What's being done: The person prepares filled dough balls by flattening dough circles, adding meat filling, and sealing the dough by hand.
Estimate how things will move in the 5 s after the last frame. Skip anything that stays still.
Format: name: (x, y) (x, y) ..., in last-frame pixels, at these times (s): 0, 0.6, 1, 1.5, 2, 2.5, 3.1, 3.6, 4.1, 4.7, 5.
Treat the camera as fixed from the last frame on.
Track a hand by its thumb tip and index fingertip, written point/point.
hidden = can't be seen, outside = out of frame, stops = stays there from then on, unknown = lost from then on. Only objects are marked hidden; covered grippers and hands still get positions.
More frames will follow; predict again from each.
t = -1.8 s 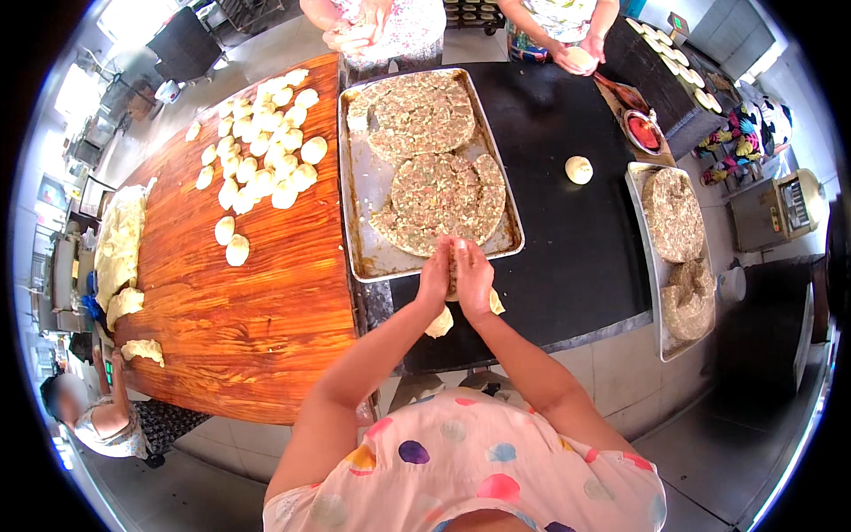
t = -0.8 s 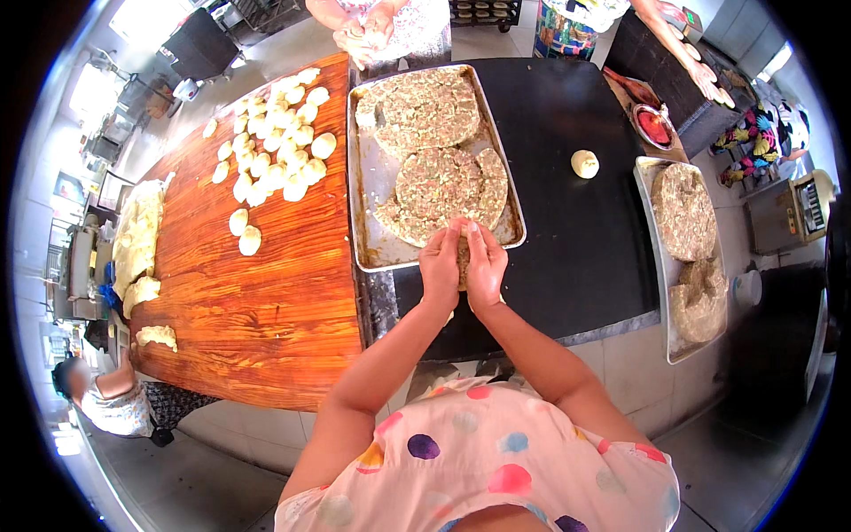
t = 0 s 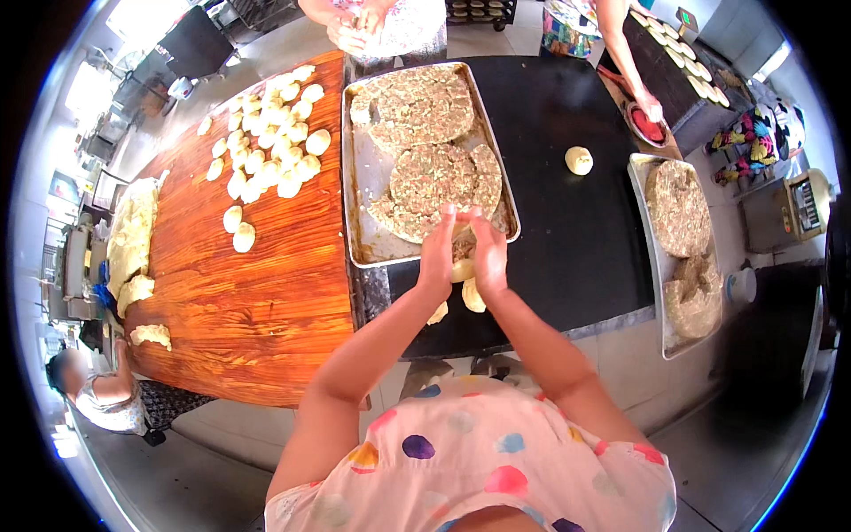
filled dough ball: (463, 251) (458, 260) (455, 241) (469, 241) (480, 273) (484, 262) (478, 258) (501, 259) (504, 257) (491, 263) (501, 269)
left hand: (442, 209)/(466, 219) (446, 224)/(459, 225) (424, 213)/(443, 208) (459, 220)/(461, 209) (480, 248)/(490, 238) (449, 222)/(487, 222) (443, 218)/(486, 211) (449, 209)/(511, 203) (451, 213)/(504, 181) (447, 220)/(500, 196) (474, 213)/(528, 203)
right hand: (479, 210)/(458, 218) (469, 230)/(455, 222) (466, 223)/(460, 212) (446, 270)/(481, 204) (458, 282)/(472, 227) (462, 266)/(468, 234) (458, 269)/(466, 241) (480, 277)/(487, 259) (491, 269)/(513, 252) (494, 266)/(511, 251) (499, 271)/(510, 248)

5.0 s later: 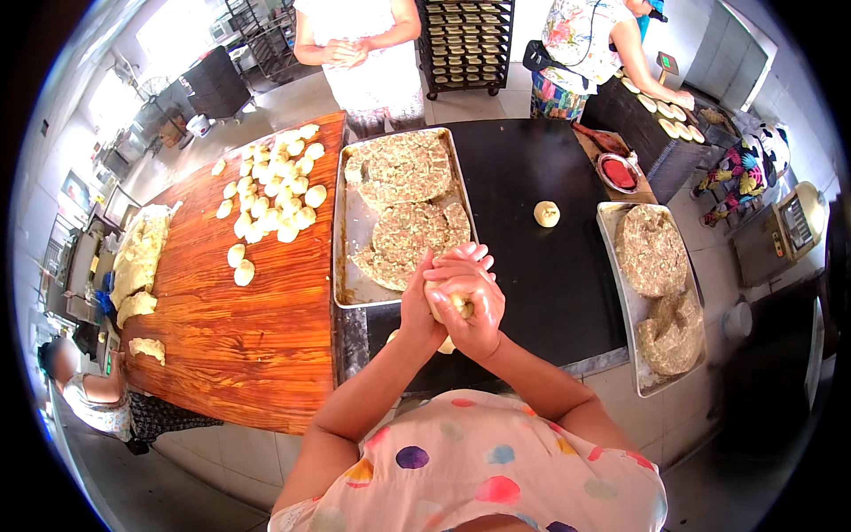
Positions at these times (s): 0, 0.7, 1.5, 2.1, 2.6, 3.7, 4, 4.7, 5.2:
filled dough ball: (449, 303) (444, 304) (458, 332) (517, 217) stops
pale dough piece: (445, 344) hidden hidden (448, 337) (507, 336) (510, 341) (516, 337) (511, 340) (419, 341)
left hand: (421, 252)/(467, 243) (430, 265)/(462, 260) (447, 298)/(462, 306) (450, 342)/(435, 334) (503, 344)/(497, 348) (450, 351)/(459, 357) (468, 360)/(470, 354) (473, 367)/(472, 360) (414, 322)/(438, 329)
right hand: (429, 293)/(435, 273) (447, 286)/(444, 258) (462, 305)/(454, 305) (525, 238)/(532, 226) (535, 331)/(534, 324) (496, 309)/(515, 291) (496, 317)/(514, 297) (527, 337)/(535, 336) (427, 342)/(431, 333)

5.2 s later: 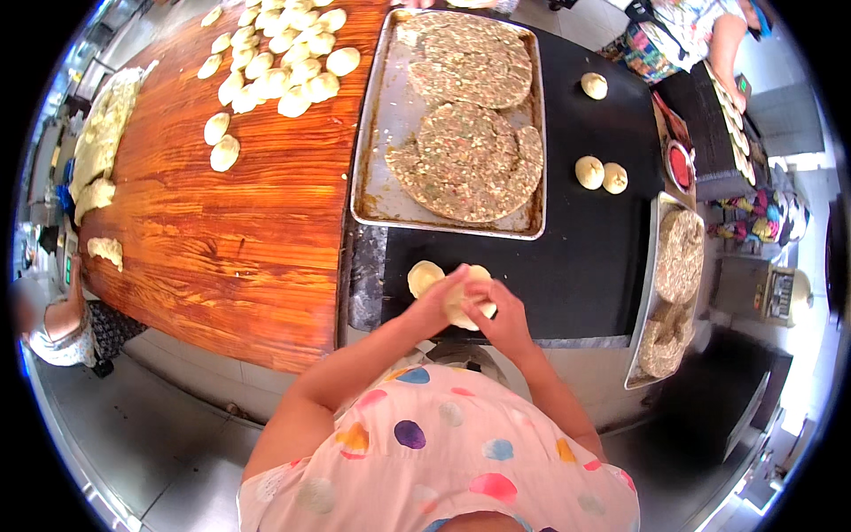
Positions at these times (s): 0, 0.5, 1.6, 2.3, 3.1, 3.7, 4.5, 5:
pale dough piece: (468, 298) (360, 271) (408, 203) (536, 236) (508, 227) (474, 203) (481, 201) (505, 210)
portion of meat filling: hidden hidden (416, 193) (533, 241) (511, 227) (469, 208) (480, 199) (506, 207)
left hand: (462, 268)/(482, 277) (343, 259)/(361, 250) (387, 165)/(421, 165) (527, 225)/(528, 210) (478, 176)/(509, 194) (458, 172)/(470, 174) (457, 156)/(481, 163) (496, 168)/(509, 173)
right hand: (474, 298)/(480, 286) (403, 178)/(407, 159) (396, 204)/(415, 157) (551, 224)/(552, 209) (544, 201)/(519, 189) (493, 191)/(492, 167) (526, 176)/(489, 163) (541, 184)/(515, 168)

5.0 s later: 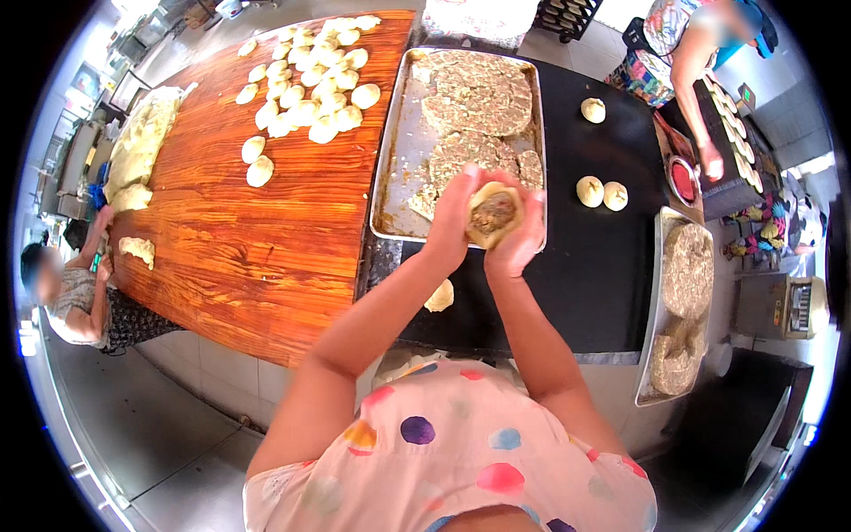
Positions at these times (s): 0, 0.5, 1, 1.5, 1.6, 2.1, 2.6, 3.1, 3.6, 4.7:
pale dough piece: (493, 215) (479, 220) (480, 224) (500, 228) (505, 228) (519, 247) (530, 267) (508, 249) (499, 254) (506, 259)
portion of meat filling: (493, 213) (479, 218) (482, 222) (504, 224) (511, 225) (524, 249) (531, 264) (521, 248) (507, 257) (513, 260)
left hand: (482, 178)/(496, 184) (461, 173)/(488, 193) (472, 192)/(484, 196) (500, 222)/(506, 197) (510, 228)/(515, 201) (531, 249)/(537, 214) (520, 229)/(539, 215) (458, 190)/(516, 196) (482, 202)/(523, 212) (501, 217)/(537, 225)
right hand: (523, 189)/(499, 178) (532, 189)/(488, 177) (501, 201)/(490, 188) (473, 247)/(524, 179) (477, 250)/(523, 182) (492, 258)/(523, 207) (494, 267)/(515, 227) (481, 257)/(503, 223) (475, 271)/(491, 231) (484, 266)/(508, 240)

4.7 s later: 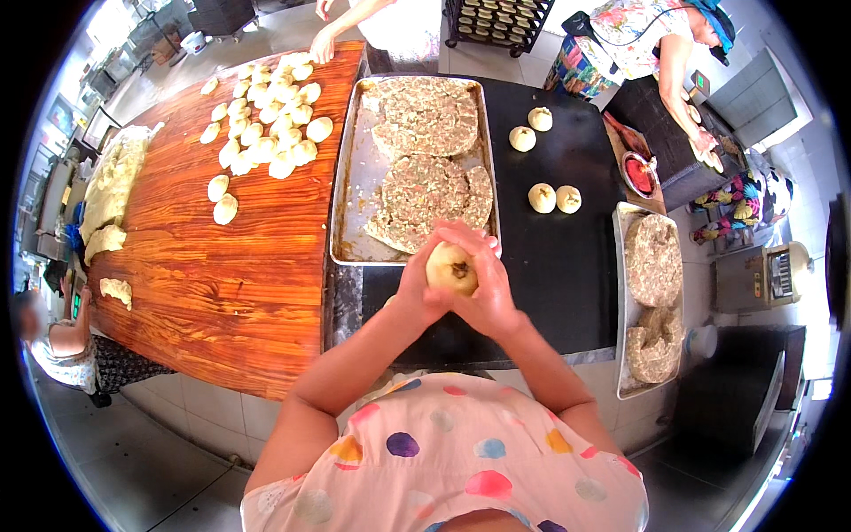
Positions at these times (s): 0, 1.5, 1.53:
right hand: (431, 279)/(449, 251) (464, 248)/(476, 212) (456, 251)/(474, 211)

